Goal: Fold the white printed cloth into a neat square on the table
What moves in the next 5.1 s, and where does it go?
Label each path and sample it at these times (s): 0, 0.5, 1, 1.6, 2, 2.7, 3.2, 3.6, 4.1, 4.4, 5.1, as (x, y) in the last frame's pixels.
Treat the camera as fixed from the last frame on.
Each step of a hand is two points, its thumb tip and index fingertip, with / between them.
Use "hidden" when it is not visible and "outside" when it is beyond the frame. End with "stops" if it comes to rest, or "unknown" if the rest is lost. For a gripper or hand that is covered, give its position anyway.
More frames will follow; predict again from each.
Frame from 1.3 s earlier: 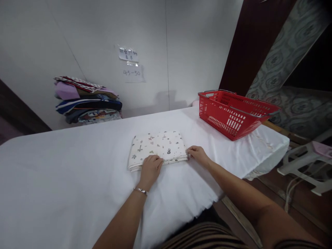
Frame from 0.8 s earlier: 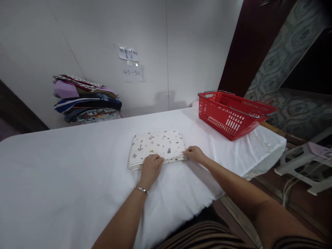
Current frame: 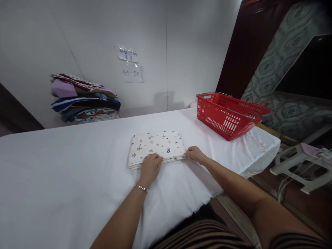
left hand: (161, 160)/(163, 160) (161, 160)/(163, 160) (161, 160)/(163, 160) (161, 160)/(163, 159) (161, 160)/(163, 160) (162, 160)/(164, 160) (161, 160)/(164, 159) (161, 161)/(164, 160) (152, 159)/(152, 163) (133, 158)/(131, 158) (135, 156)/(131, 160)
right hand: (186, 154)/(187, 156) (185, 155)/(186, 157) (186, 155)/(186, 155) (186, 154)/(186, 154) (186, 153)/(186, 154) (186, 151)/(186, 148) (186, 155)/(186, 152) (186, 156)/(185, 153) (186, 156)/(187, 157) stops

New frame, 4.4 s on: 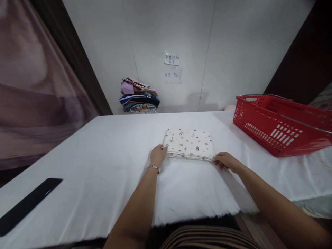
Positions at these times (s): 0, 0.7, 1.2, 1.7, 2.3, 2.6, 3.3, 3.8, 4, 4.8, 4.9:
left hand: (166, 146)/(164, 146) (167, 145)/(164, 147) (168, 145)/(163, 142) (174, 156)/(169, 152) (194, 159)/(192, 149) (193, 159)/(192, 149) (182, 143)/(176, 137) (182, 144)/(178, 138) (177, 140)/(173, 135) (176, 135)/(176, 138) (176, 136)/(177, 138)
right hand: (213, 158)/(215, 161) (214, 157)/(215, 159) (214, 155)/(215, 154) (221, 157)/(221, 156) (213, 152)/(212, 142) (198, 145)/(200, 136) (197, 140)/(199, 133) (197, 137)/(198, 131) (201, 132)/(202, 129) (206, 132)/(206, 135) (206, 133)/(205, 135)

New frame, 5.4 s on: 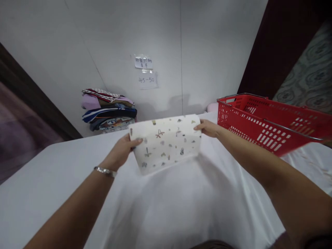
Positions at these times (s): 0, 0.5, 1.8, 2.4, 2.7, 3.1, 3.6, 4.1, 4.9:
white printed cloth: (166, 142) (174, 178) (175, 179) (175, 179) (175, 179) (175, 179) (174, 180) stops
left hand: (144, 141)/(144, 135) (144, 199)/(151, 195) (158, 158)/(159, 157) (158, 155)/(158, 157) (159, 155)/(159, 156) (160, 155)/(158, 160) (157, 155)/(156, 160) (156, 155)/(157, 154) (163, 169)/(162, 159)
right hand: (194, 129)/(191, 124) (205, 180)/(201, 173) (189, 151)/(187, 150) (188, 149)/(187, 150) (188, 148)/(188, 148) (187, 148)/(186, 149) (182, 151)/(179, 147) (176, 160)/(175, 150) (176, 172)/(175, 158)

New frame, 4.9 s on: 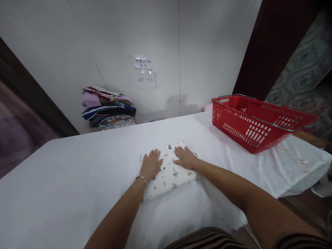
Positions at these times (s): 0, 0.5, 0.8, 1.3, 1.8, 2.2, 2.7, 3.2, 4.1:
left hand: (162, 159)/(161, 151) (152, 165)/(149, 158) (148, 170)/(143, 166) (149, 173)/(143, 168) stops
right hand: (173, 161)/(173, 151) (192, 153)/(191, 147) (198, 151)/(196, 152) (195, 151)/(194, 153) (200, 164)/(203, 167) (201, 163)/(204, 166) (196, 154)/(197, 158) (190, 150)/(193, 151) (179, 155)/(181, 144)

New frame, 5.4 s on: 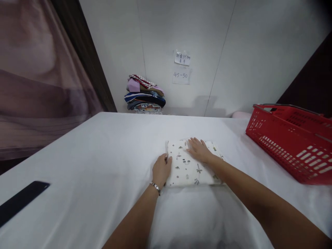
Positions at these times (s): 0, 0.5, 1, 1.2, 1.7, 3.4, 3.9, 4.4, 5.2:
white printed cloth: (193, 163) (194, 164) (201, 166) (204, 168) (207, 164) (190, 157) (187, 158) stops
left hand: (170, 158)/(168, 155) (171, 158)/(165, 153) (179, 168)/(175, 160) (176, 167)/(176, 166) (174, 159)/(174, 152) (174, 132)/(168, 130) (201, 148)/(197, 144) (217, 172)/(211, 167) (209, 165)/(208, 169)
right hand: (188, 150)/(188, 141) (200, 170)/(198, 157) (234, 172)/(224, 161) (240, 170)/(229, 159) (194, 189)/(188, 173) (222, 176)/(218, 158) (222, 167)/(217, 160) (225, 166)/(219, 163) (214, 163)/(216, 166)

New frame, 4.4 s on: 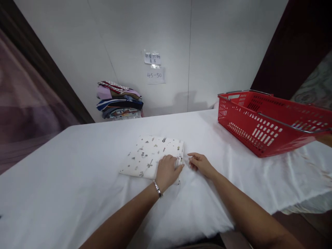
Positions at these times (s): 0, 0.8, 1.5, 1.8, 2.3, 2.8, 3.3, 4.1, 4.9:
left hand: (182, 166)/(179, 162) (176, 160)/(176, 164) (178, 160)/(176, 164) (179, 160)/(176, 164) (176, 160)/(175, 163) (172, 156)/(173, 157) (171, 157)/(170, 150) (175, 157)/(175, 150) (145, 140)/(139, 138)
right hand: (189, 159)/(187, 156) (181, 157)/(183, 160) (181, 159)/(182, 160) (181, 159)/(182, 160) (181, 155)/(182, 156) (178, 158)/(182, 161) (180, 156)/(184, 160) (183, 147)/(185, 149) (180, 146)/(181, 144)

